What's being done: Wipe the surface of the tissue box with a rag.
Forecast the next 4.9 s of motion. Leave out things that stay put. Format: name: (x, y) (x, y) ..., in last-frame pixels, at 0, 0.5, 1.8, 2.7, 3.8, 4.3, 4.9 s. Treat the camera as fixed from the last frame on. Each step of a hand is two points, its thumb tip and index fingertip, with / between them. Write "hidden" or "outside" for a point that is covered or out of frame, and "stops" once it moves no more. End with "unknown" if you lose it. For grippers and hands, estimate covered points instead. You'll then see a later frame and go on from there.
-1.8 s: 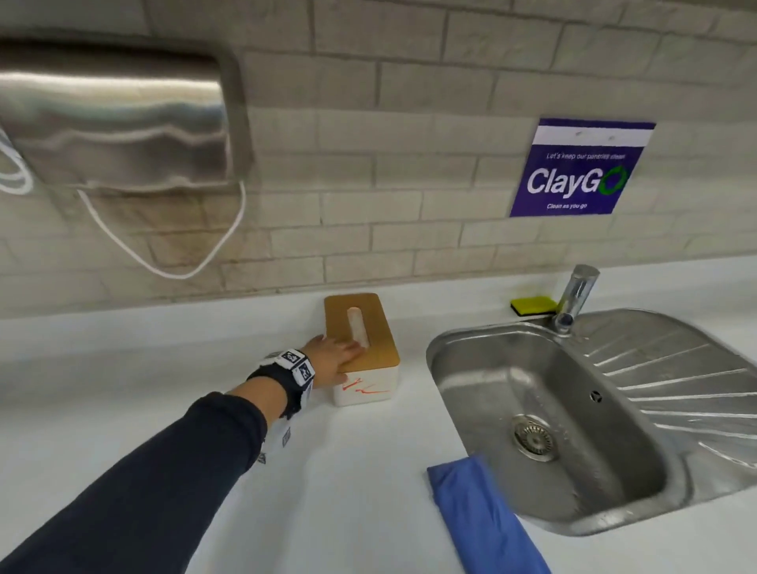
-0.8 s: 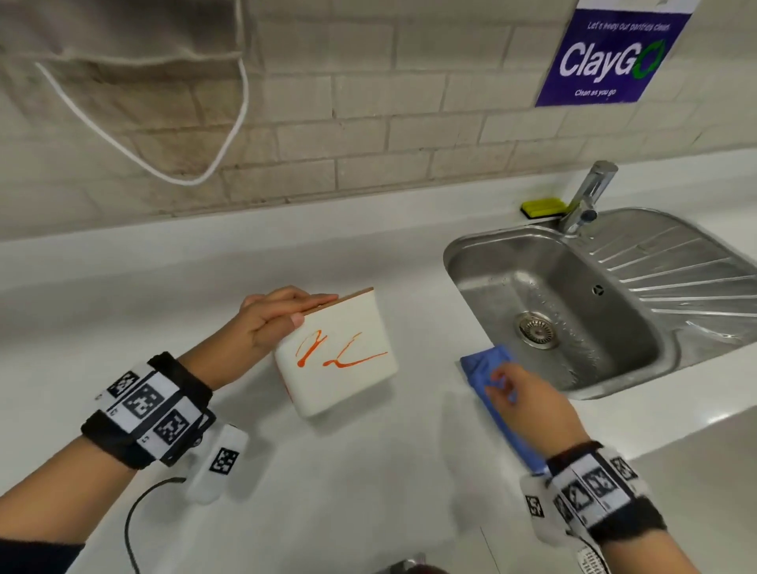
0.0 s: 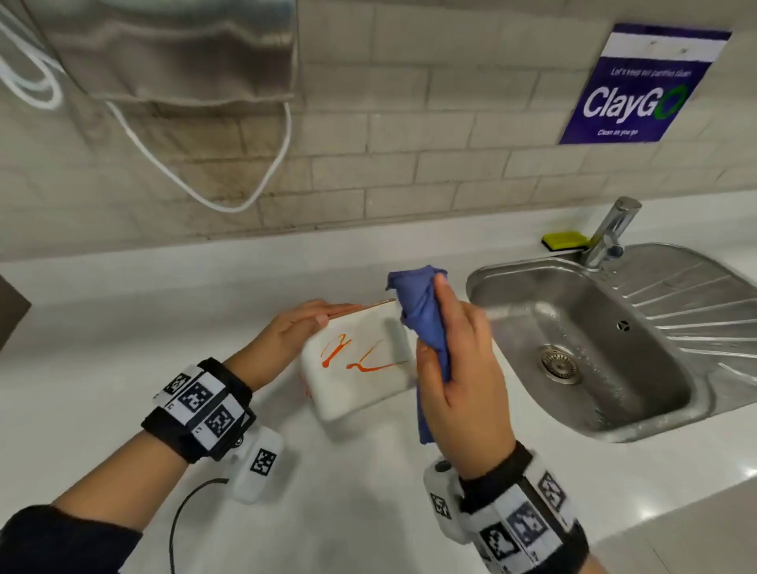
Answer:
white tissue box with wooden lid: (358, 359) (338, 347) (364, 351) (291, 380) (244, 410) (185, 443) (192, 441)
blue rag: (422, 320) (362, 319) (387, 364) (429, 403) (366, 376) (253, 370) (324, 434)
left hand: (333, 316)/(361, 309) (322, 273)/(340, 313) (346, 329)/(366, 312) (311, 451)/(316, 380) (181, 435)/(200, 395) (133, 463)/(160, 418) (131, 463)/(158, 418)
right hand: (422, 343)/(432, 279) (329, 346)/(312, 318) (352, 375)/(355, 380) (410, 384)/(415, 396) (368, 359)/(378, 349) (239, 380)/(244, 361) (315, 422)/(324, 418)

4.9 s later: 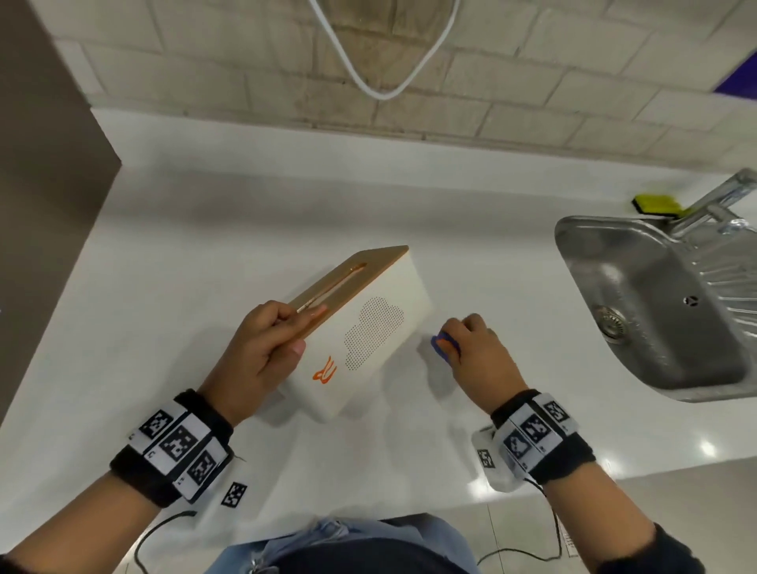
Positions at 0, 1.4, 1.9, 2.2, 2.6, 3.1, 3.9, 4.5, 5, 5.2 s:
white tissue box with wooden lid: (355, 328) (351, 334) (317, 315) (316, 315) (371, 335) (321, 334) (306, 327) (298, 312) (296, 320) (303, 331)
blue rag: (445, 346) (459, 397) (457, 392) (479, 379) (423, 286) (349, 298) (405, 371) (307, 307) (397, 372) (427, 355)
left hand: (304, 337)/(320, 301) (323, 410)/(345, 358) (411, 361)/(384, 311) (414, 331)/(384, 290) (345, 318)/(352, 268) (290, 286)/(323, 255) (291, 300)/(314, 274) (234, 253)/(291, 256) (260, 291)/(301, 278) (330, 379)/(340, 323)
right hand: (439, 333)/(443, 332) (449, 360)/(449, 370) (457, 405)/(450, 353) (483, 386)/(476, 354) (425, 309)/(409, 269) (349, 309)/(335, 264) (419, 358)/(389, 374) (333, 275)/(289, 275) (415, 349)/(381, 360) (442, 342)/(408, 339)

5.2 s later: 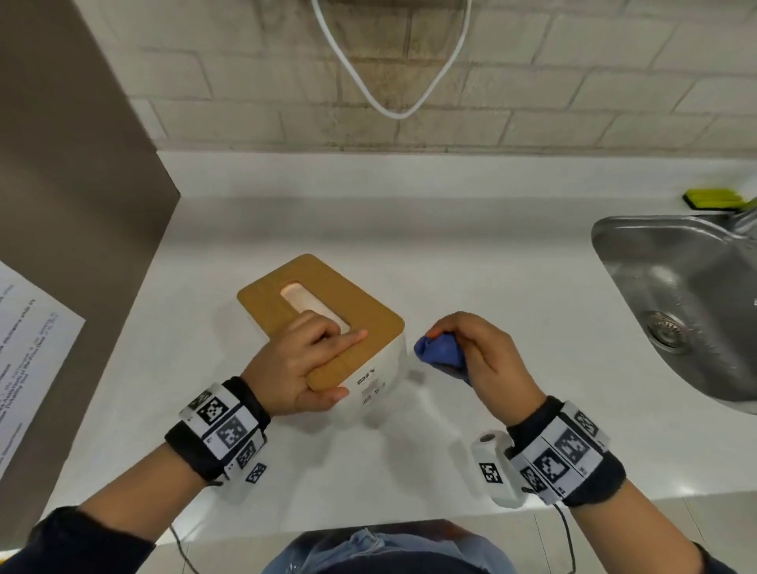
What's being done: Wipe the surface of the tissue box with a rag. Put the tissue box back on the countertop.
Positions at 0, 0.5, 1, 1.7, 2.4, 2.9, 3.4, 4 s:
white tissue box with wooden lid: (325, 331) (286, 333) (328, 351) (324, 343) (329, 321) (326, 321) (334, 339) (386, 339)
blue rag: (442, 354) (461, 375) (452, 371) (388, 286) (315, 352) (334, 383) (413, 397) (558, 380)
left hand: (348, 374)/(360, 325) (350, 380)/(310, 339) (330, 396)/(324, 334) (282, 351)/(297, 316) (311, 382)/(294, 313) (297, 369)/(291, 312) (304, 374)/(304, 320) (437, 418)/(420, 370)
right hand: (457, 341)/(424, 338) (457, 348)/(443, 337) (466, 334)/(451, 325) (394, 279)/(386, 265) (336, 332)/(311, 333) (325, 379)/(312, 398) (424, 358)/(409, 375) (598, 357)/(581, 351)

